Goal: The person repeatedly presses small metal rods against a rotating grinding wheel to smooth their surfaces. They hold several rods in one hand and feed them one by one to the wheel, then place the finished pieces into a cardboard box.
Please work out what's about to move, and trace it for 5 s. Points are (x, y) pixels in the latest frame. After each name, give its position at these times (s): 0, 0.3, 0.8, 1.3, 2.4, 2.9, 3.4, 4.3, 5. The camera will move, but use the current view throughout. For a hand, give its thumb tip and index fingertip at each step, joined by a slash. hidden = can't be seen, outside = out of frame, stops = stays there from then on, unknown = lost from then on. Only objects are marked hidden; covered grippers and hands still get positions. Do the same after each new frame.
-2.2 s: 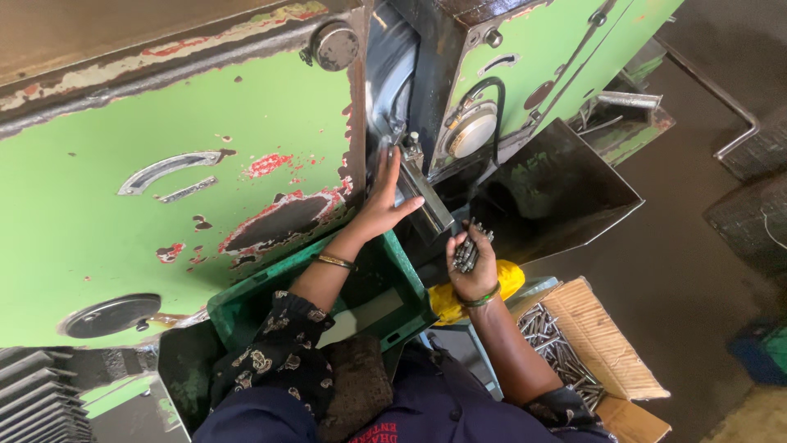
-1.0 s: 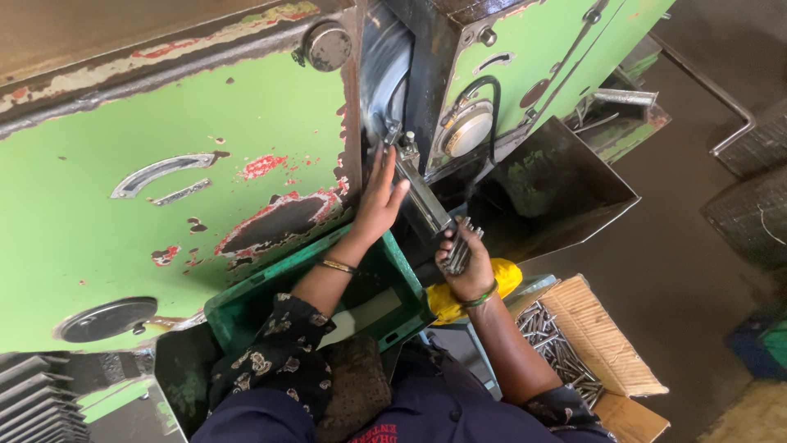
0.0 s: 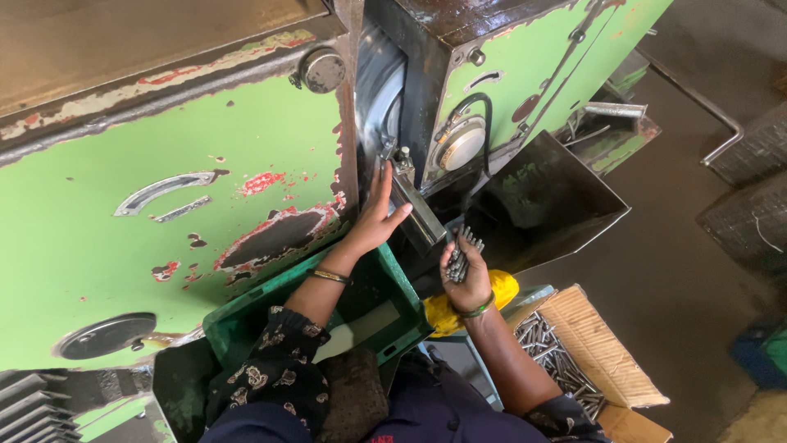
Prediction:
left hand: (410, 207)/(386, 162) (414, 210)/(386, 160) (416, 212)/(385, 161) (424, 233)/(385, 161) (424, 234)/(384, 161) (426, 237)/(384, 161) (411, 201)/(388, 159) (420, 216)/(388, 160) (410, 199)/(387, 159)
right hand: (463, 236)/(458, 234) (459, 255)/(450, 250) (454, 242)/(449, 239) (459, 242)/(454, 234) (453, 253)/(445, 252) (455, 260)/(446, 242) (459, 240)/(453, 241) (468, 251)/(459, 263) (460, 242)/(452, 227)

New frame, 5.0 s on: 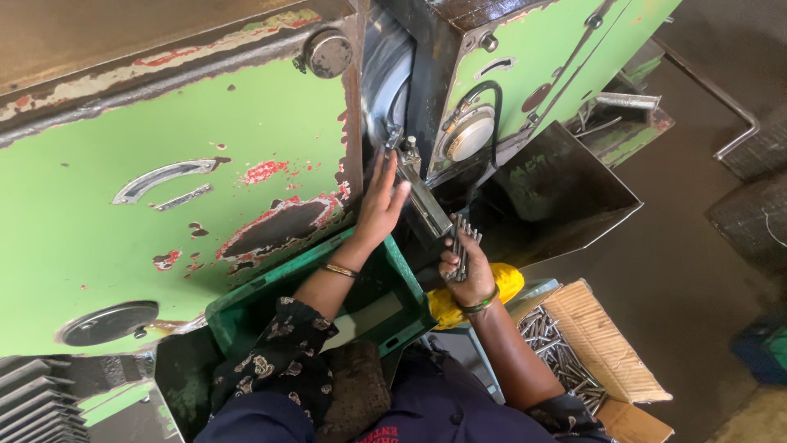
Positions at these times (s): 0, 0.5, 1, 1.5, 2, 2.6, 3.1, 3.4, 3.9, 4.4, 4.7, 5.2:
left hand: (414, 189)/(391, 148) (420, 206)/(392, 151) (416, 195)/(393, 149) (415, 196)/(391, 151) (427, 225)/(389, 151) (415, 198)/(391, 151) (428, 226)/(388, 151) (413, 194)/(391, 151) (426, 220)/(388, 151) (418, 201)/(391, 152) (414, 195)/(392, 151) (423, 210)/(390, 151)
right hand: (464, 234)/(456, 219) (461, 234)/(458, 230) (456, 241)/(452, 244) (465, 232)/(455, 231) (472, 228)/(464, 221) (470, 232)/(455, 240) (462, 233)/(445, 242) (465, 235)/(458, 225) (472, 235)/(466, 225) (470, 235)/(460, 233) (466, 249)/(455, 236) (461, 236)/(454, 239)

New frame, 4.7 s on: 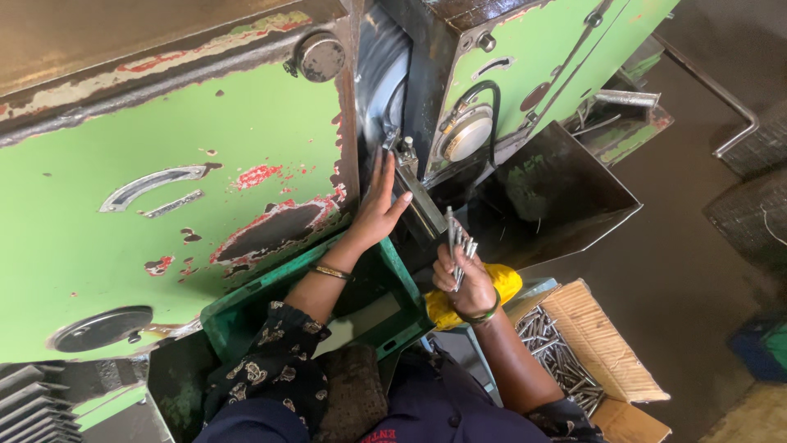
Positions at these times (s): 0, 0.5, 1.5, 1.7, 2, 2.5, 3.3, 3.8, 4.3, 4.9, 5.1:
left hand: (411, 195)/(389, 151) (420, 211)/(387, 151) (417, 206)/(389, 152) (414, 200)/(388, 152) (421, 213)/(388, 152) (414, 195)/(390, 150) (418, 208)/(388, 152) (412, 192)/(389, 150) (421, 213)/(387, 150) (426, 224)/(388, 149) (420, 211)/(388, 150)
right hand: (463, 251)/(452, 237) (459, 236)/(451, 239) (472, 233)/(459, 220) (464, 244)/(455, 215) (457, 246)/(443, 218) (465, 234)/(459, 223) (472, 232)/(460, 223) (467, 246)/(453, 217) (458, 236)/(445, 229) (475, 232)/(470, 220) (473, 230)/(465, 226)

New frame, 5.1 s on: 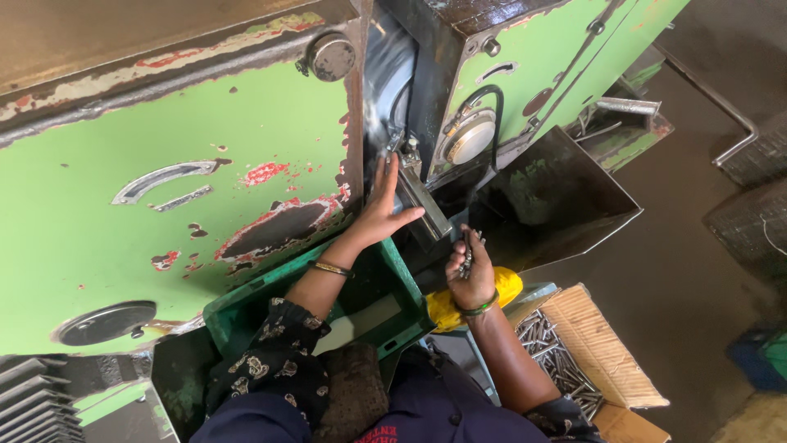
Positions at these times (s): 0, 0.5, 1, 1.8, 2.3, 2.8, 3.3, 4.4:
left hand: (421, 213)/(391, 153) (414, 199)/(392, 153) (426, 220)/(390, 152) (424, 217)/(390, 151) (416, 203)/(391, 154) (427, 230)/(388, 154) (410, 189)/(391, 153) (414, 199)/(392, 154)
right hand: (474, 233)/(466, 229) (467, 233)/(457, 248) (460, 238)/(446, 242) (471, 235)/(458, 227) (470, 235)/(455, 221) (456, 243)/(443, 219) (464, 237)/(462, 224) (477, 233)/(464, 223)

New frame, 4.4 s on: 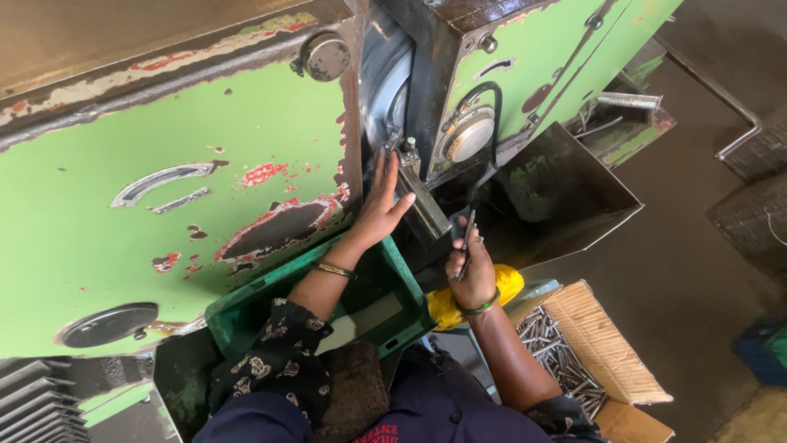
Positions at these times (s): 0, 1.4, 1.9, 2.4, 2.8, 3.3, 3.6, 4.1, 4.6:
bunch of small metal rods: (466, 244) (466, 244) (461, 235) (450, 249) (456, 251) (464, 246) (465, 248) (446, 252) (455, 248)
left hand: (414, 196)/(392, 152) (421, 209)/(392, 150) (414, 195)/(392, 152) (427, 221)/(390, 152) (414, 193)/(392, 150) (422, 209)/(391, 152) (416, 200)/(391, 153) (428, 226)/(390, 152) (418, 199)/(392, 153)
right hand: (478, 230)/(464, 220) (473, 235)/(471, 224) (469, 235)/(459, 216) (461, 238)/(444, 217) (462, 234)/(459, 212) (465, 242)/(468, 222) (476, 235)/(470, 227) (455, 244)/(447, 215) (458, 238)/(451, 220)

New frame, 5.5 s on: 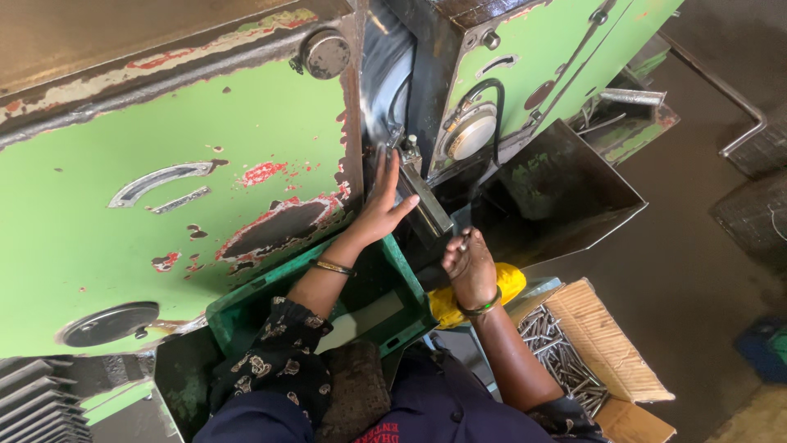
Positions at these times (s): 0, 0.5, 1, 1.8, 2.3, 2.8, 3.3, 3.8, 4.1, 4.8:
bunch of small metal rods: (464, 244) (440, 235) hidden hidden hidden hidden hidden hidden hidden hidden
left hand: (418, 198)/(392, 150) (425, 218)/(392, 150) (413, 186)/(394, 150) (420, 201)/(393, 150) (412, 193)/(394, 150) (402, 177)/(392, 151) (396, 168)/(393, 155) (388, 160)/(386, 154) (387, 160)/(385, 154) (390, 191)/(382, 181)
right hand: (477, 232)/(464, 235) (456, 242)/(452, 239) (461, 236)/(453, 239) (458, 237)/(452, 239) (457, 238)/(451, 240) (457, 240)/(453, 240) (457, 239)/(452, 240) (456, 239)/(452, 242) (455, 241)/(452, 242) (572, 321)/(565, 322)

